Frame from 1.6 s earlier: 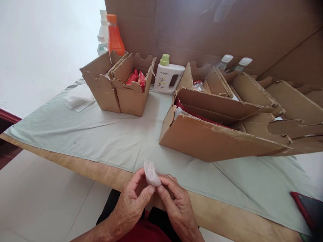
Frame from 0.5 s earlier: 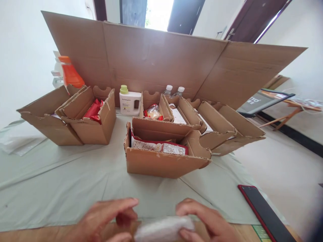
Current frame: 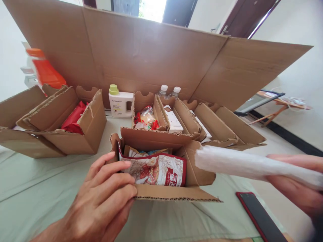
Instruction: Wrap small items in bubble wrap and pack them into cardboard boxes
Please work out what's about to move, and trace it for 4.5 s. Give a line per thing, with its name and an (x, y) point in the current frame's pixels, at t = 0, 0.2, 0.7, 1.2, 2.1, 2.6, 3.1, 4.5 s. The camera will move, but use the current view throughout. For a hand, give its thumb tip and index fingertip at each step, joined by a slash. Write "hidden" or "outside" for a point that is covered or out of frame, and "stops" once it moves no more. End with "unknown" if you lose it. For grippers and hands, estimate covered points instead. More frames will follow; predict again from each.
bubble wrap piece: hidden hidden (154, 144) (146, 154) (94, 167) (94, 167) (94, 167) hidden
cardboard box with white and maroon snack bags: (161, 168) (159, 171) (159, 169) (160, 164) (165, 171) (80, 213) (79, 185) (114, 127)
left hand: (128, 186)/(139, 192) (120, 186)/(133, 192) (128, 179)/(134, 187) (129, 178)/(137, 187) (140, 198)/(137, 165) outside/(45, 216) outside (126, 169)/(116, 145)

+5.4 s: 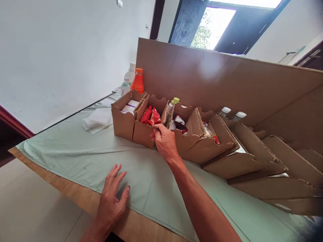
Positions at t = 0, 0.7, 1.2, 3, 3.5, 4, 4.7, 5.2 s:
cardboard box with red snack bags: (150, 121) (179, 195) (212, 179) (215, 175) stops
bubble wrap piece: (97, 120) (97, 120) (97, 120) (103, 165) (178, 234) outside (194, 240) (187, 235)
left hand: (125, 185)/(127, 174) (131, 198)/(120, 170) (170, 190)/(161, 161) (89, 162)/(86, 162) outside (147, 204)/(137, 202) (166, 229)/(177, 223) (154, 224)/(164, 210)
right hand: (154, 128)/(148, 129) outside/(233, 210) (221, 209)/(220, 209) unknown

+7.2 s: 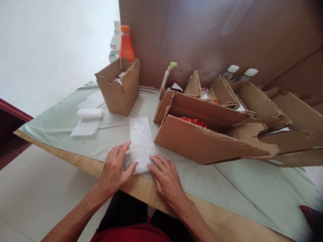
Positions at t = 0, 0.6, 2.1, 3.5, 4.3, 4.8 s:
cardboard box with red snack bags: (207, 131) (207, 131) (207, 131) (214, 121) (187, 159) (158, 148)
bubble wrap piece: (141, 146) (141, 154) (133, 169) (221, 134) (152, 73) (152, 73)
left hand: (133, 160)/(132, 142) (132, 167)/(135, 157) (130, 177)/(122, 154) (172, 134)/(193, 126) (146, 166)/(146, 155) (130, 170)/(121, 149)
right hand: (157, 170)/(147, 166) (153, 176)/(146, 170) (147, 173)/(139, 168) (228, 135)/(220, 132) (227, 189)/(222, 195) (188, 163)/(185, 162)

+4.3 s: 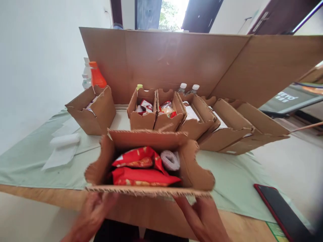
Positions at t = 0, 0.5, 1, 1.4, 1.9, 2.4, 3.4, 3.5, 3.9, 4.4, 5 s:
cardboard box with red snack bags: (149, 167) (124, 162) (103, 147) (99, 137) (97, 135) (98, 134) (114, 109) stops
cardboard box with white and purple cartons: (92, 111) (92, 111) (92, 111) (92, 111) (92, 111) (92, 111) (92, 111) (92, 111) (84, 120) (100, 133) (122, 152)
left hand: (117, 182)/(119, 171) (102, 189)/(94, 170) unknown
right hand: (178, 186)/(179, 192) (150, 171)/(152, 170) (127, 133)/(130, 121) (124, 134)/(123, 126) (130, 126)/(129, 117) (124, 123)/(123, 110) (137, 146)/(134, 143) stops

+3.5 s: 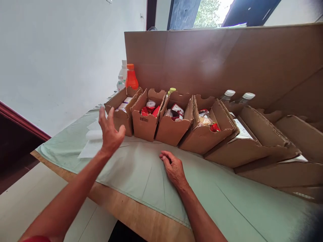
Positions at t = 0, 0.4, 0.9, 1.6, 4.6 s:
cardboard box with white and purple cartons: (123, 110) (117, 122) (131, 140) (152, 165) (201, 173)
bubble wrap piece: (92, 142) (92, 142) (92, 142) (92, 142) (107, 151)
left hand: (123, 127)/(115, 108) (114, 133)/(117, 134) (132, 199)/(130, 184) (119, 154)/(120, 146) (100, 151)/(101, 149)

